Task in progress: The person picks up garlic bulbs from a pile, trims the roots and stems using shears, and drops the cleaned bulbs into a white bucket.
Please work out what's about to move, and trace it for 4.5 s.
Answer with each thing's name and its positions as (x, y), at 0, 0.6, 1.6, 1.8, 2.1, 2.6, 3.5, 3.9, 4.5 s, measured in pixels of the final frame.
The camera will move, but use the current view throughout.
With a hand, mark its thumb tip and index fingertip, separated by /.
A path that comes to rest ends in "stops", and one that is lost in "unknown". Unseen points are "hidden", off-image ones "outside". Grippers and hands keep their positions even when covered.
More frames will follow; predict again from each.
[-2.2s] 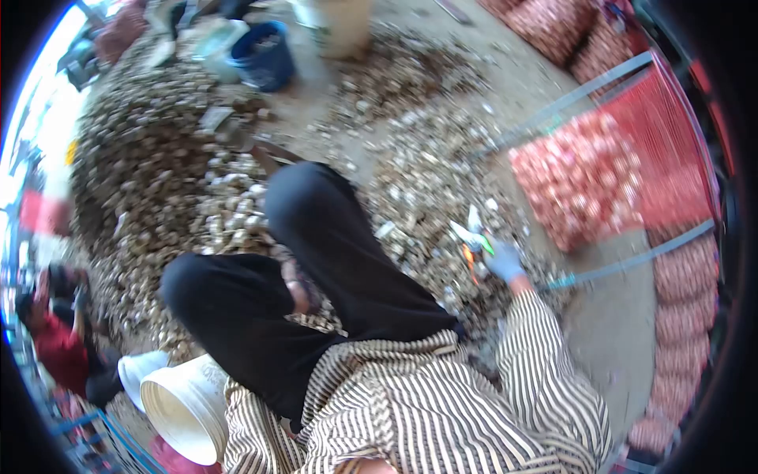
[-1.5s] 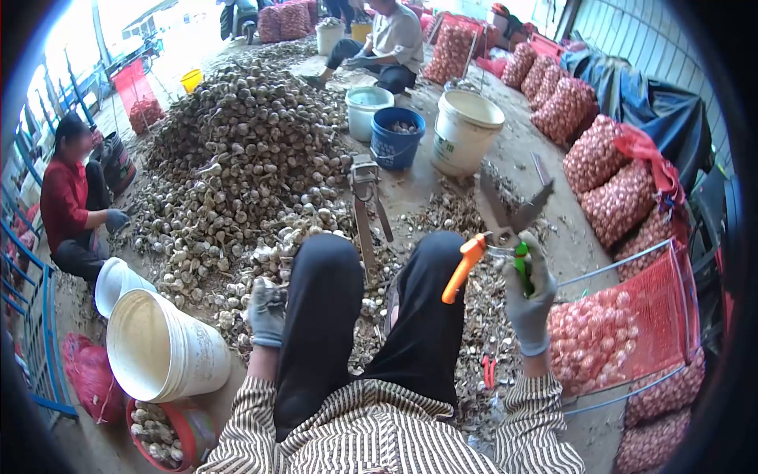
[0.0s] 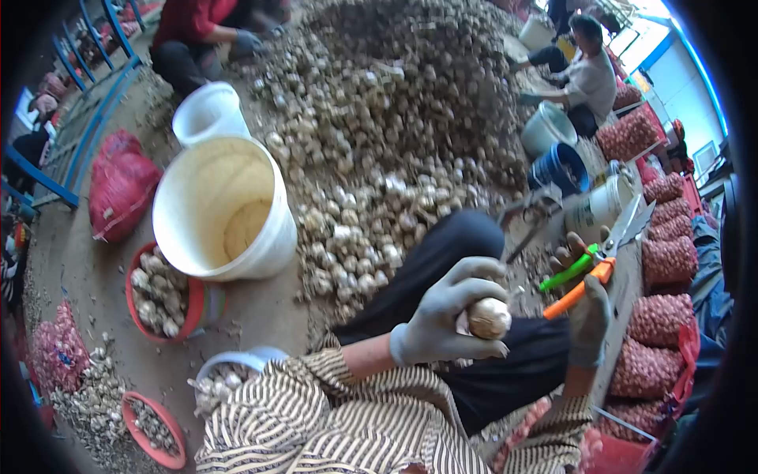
shears with orange and green handles: (604, 252) (499, 208) (462, 248) (467, 257) stops
round garlic bulb: (488, 318) (441, 171) (393, 195) (412, 221) (410, 222) (408, 223) (425, 242) hidden hidden
garlic bulb with thick stem: hidden hidden (435, 227) (435, 227) (429, 233) (436, 234) (436, 245) (262, 148) hidden
left hand: (499, 347)/(507, 296) (456, 180)/(439, 160) (405, 194)/(401, 199) (426, 224)/(414, 216) (410, 230)/(399, 212) (420, 225)/(409, 216) (437, 252)/(434, 232) (250, 169)/(235, 161) (411, 198)/(411, 185)
right hand: (590, 276)/(598, 233) (499, 225)/(497, 200) (457, 259)/(457, 244) (462, 267)/(463, 253) (465, 270)/(467, 257) (467, 264)/(472, 243) (459, 266)/(461, 254) (460, 269)/(463, 258) (461, 266)/(466, 248)

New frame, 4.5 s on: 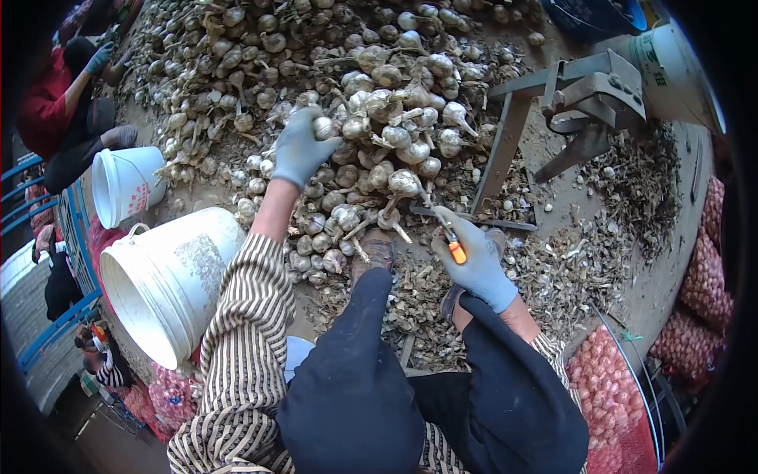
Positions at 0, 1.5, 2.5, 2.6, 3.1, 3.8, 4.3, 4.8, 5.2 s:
shears with orange and green handles: (444, 225) (444, 200) (422, 238) (432, 233) (367, 243) (430, 245) (478, 218) (436, 241) (469, 209)
large white garlic bulb: hidden (316, 96) (357, 202) (330, 196) (293, 277) (126, 332) hidden hidden hidden
pale garlic bulb: hidden hidden hidden hidden hidden hidden hidden (384, 215) (351, 162)
left hand: (327, 134)/(318, 115) (328, 113)/(304, 90) (357, 229)/(363, 187) (332, 231)/(331, 191) (302, 305)/(266, 258) (130, 334)/(105, 334) (407, 145)/(374, 136) (380, 233)/(374, 196) (344, 179)/(349, 137)
right hand: (435, 244)/(439, 206) (435, 214)/(443, 181) (422, 250)/(413, 213) (422, 243)/(419, 210) (352, 281)/(340, 223) (446, 264)/(437, 228) (466, 236)/(475, 205) (448, 259)/(440, 217) (458, 226)/(468, 193)

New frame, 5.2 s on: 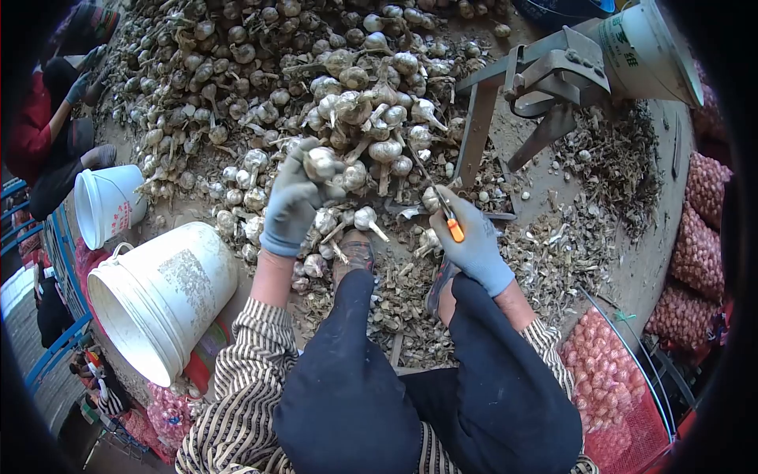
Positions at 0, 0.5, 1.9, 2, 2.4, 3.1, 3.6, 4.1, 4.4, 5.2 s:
shears with orange and green handles: (442, 201) (403, 140) (381, 224) (366, 245) (458, 217) (462, 233) (468, 228) (477, 229) (458, 235) (469, 225)
pale garlic bulb: (320, 164) (323, 189) (348, 268) (331, 284) (122, 346) hidden hidden hidden hidden hidden
long-stemmed garlic bulb: (385, 150) (385, 150) (385, 150) (385, 150) (385, 150) (371, 170) (369, 238) (372, 231) (375, 227) hidden
small round garlic bulb: (402, 166) (402, 166) (402, 166) (402, 166) (402, 166) (402, 166) (402, 166) (415, 163) (391, 193) hidden
left hand: (313, 181)/(317, 140) (313, 158)/(338, 154) (357, 282)/(357, 264) (346, 302)/(331, 264) (118, 334)/(89, 340) (390, 176)/(378, 163) (374, 214)/(387, 217) (398, 183)/(408, 170) (395, 192)/(397, 191) (115, 303)/(89, 303)
right hand: (432, 219)/(440, 185) (395, 159)/(402, 137) (372, 259)/(365, 237) (368, 276)/(351, 255) (440, 238)/(441, 220) (451, 245)/(463, 215) (456, 240)/(459, 225) (463, 242)/(466, 235) (455, 245)/(467, 214) (456, 235)/(456, 221)

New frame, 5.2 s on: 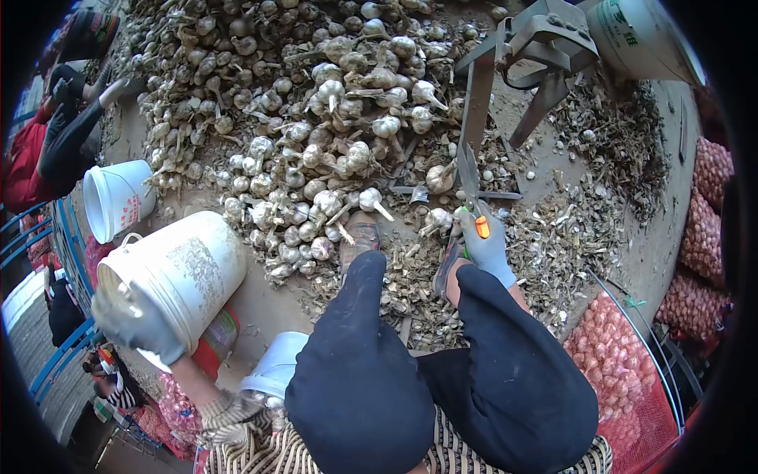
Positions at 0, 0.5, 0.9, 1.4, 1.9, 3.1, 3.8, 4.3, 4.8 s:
shears with orange and green handles: (473, 201) (468, 207) (444, 204) (486, 207) (472, 201) (482, 207) (457, 219) (440, 220) (433, 198)
white garlic bulb with stem: (386, 126) (390, 127) (407, 196) hidden hidden hidden hidden hidden hidden
dusty garlic bulb: (420, 118) (420, 118) (420, 118) (424, 116) (251, 212) hidden hidden hidden hidden
brownish garlic bulb: (439, 178) (439, 178) (439, 178) (439, 178) (439, 178) (443, 176) (357, 241) (382, 198) (367, 196)
whitish garlic bulb: (438, 219) (438, 219) (438, 219) (438, 219) (438, 219) (438, 219) (356, 265) (374, 240) (364, 241)
left hand: (123, 285)/(96, 285) (386, 135)/(397, 113) (421, 208)/(405, 183) (427, 133)/(414, 108) (277, 214)/(263, 194) (445, 192)/(435, 166) (362, 247)/(374, 241) (385, 217)/(385, 192) (366, 216)/(374, 193)
right hand: (460, 212)/(459, 198) (459, 217)/(459, 204) (439, 222)/(444, 196) (474, 221)/(474, 211) (458, 215)/(458, 199) (481, 221)/(487, 200) (480, 228)/(467, 212) (438, 233)/(436, 200) (419, 225)/(420, 194)

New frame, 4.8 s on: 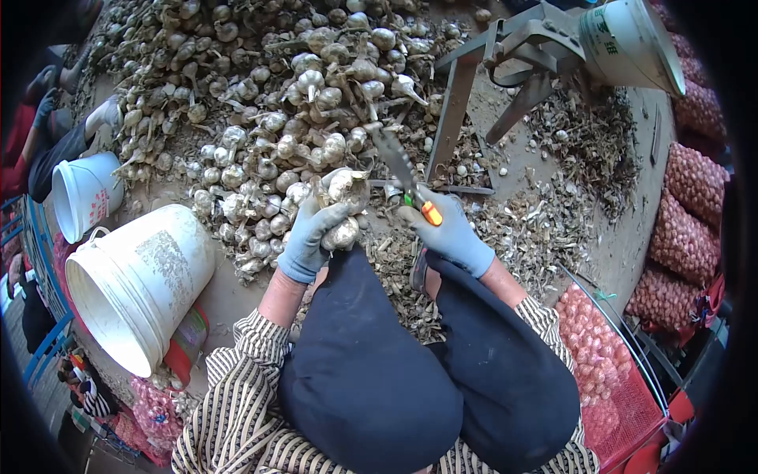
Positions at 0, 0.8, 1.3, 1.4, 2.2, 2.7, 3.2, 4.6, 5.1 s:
shears with orange and green handles: (412, 190) (426, 131) (225, 341) (234, 303) (291, 225) (351, 227) (348, 241) (247, 255) (322, 213)
brownish garlic bulb: (346, 186) (93, 347) hidden hidden hidden hidden hidden hidden hidden
whitish garlic bulb: (341, 233) (125, 359) hidden hidden hidden hidden hidden hidden hidden
white garlic bulb: hidden hidden hidden hidden (254, 233) (263, 274) (259, 254) hidden (99, 366)
purple-tinged garlic bulb: hidden hidden hidden hidden hidden (278, 247) (291, 250) (243, 239) (85, 346)
left hand: (347, 206)/(352, 183) (104, 359)/(90, 333) (190, 308)/(167, 285) (213, 249)/(194, 219) (261, 235)/(257, 216) (271, 272)/(267, 261) (276, 249)/(277, 248) (231, 236)/(235, 218) (92, 353)/(76, 355)
right hand: (398, 217)/(399, 186) (475, 154)/(419, 86) (252, 373)/(195, 287) (254, 333)/(202, 246) (299, 244)/(291, 206) (346, 242)/(345, 218) (355, 260)/(345, 229) (252, 269)/(224, 240) (327, 233)/(306, 203)

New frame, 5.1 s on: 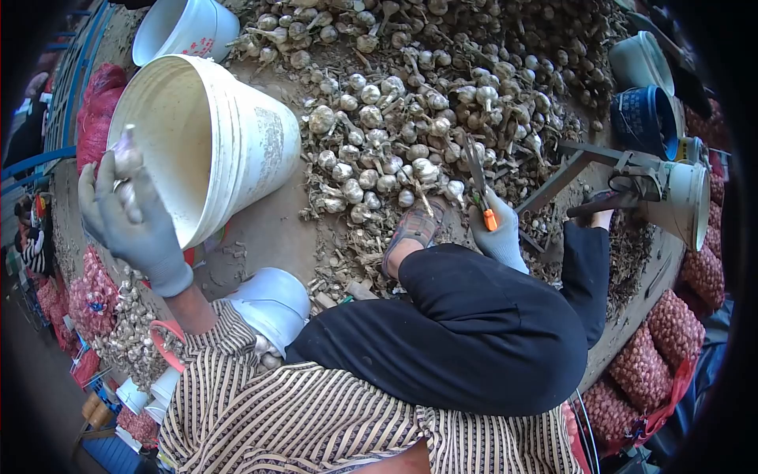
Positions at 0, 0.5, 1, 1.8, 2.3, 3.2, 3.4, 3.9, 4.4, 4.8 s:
shears with orange and green handles: (482, 196) (472, 217) (422, 198) (439, 190) (461, 203) (420, 195) (448, 193) (450, 198) (425, 189) (444, 204)
large tan garlic bulb: (321, 118) (340, 136) (372, 165) (363, 178) hidden hidden hidden hidden hidden hidden
flaky garlic bulb: hidden hidden hidden hidden hidden (387, 184) (366, 181) hidden hidden hidden
cream garlic bulb: hidden hidden hidden hidden hidden hidden (387, 130) (374, 135) (387, 176) hidden
left hand: (134, 174)/(104, 160) (321, 132)/(324, 106) (369, 168)/(376, 155) (381, 184)/(359, 163) (357, 142)/(355, 127) (380, 190)/(373, 132) (361, 189)/(367, 154) (381, 144)/(366, 130) (395, 185)/(384, 169) (314, 181)/(310, 168)
right hand: (474, 212)/(474, 181) (460, 229)/(468, 207) (424, 216)/(430, 176) (425, 198)/(431, 185) (451, 211)/(454, 201) (415, 208)/(418, 191) (435, 204)/(435, 194) (440, 206)/(447, 187) (421, 202)/(426, 181) (435, 215)/(439, 200)

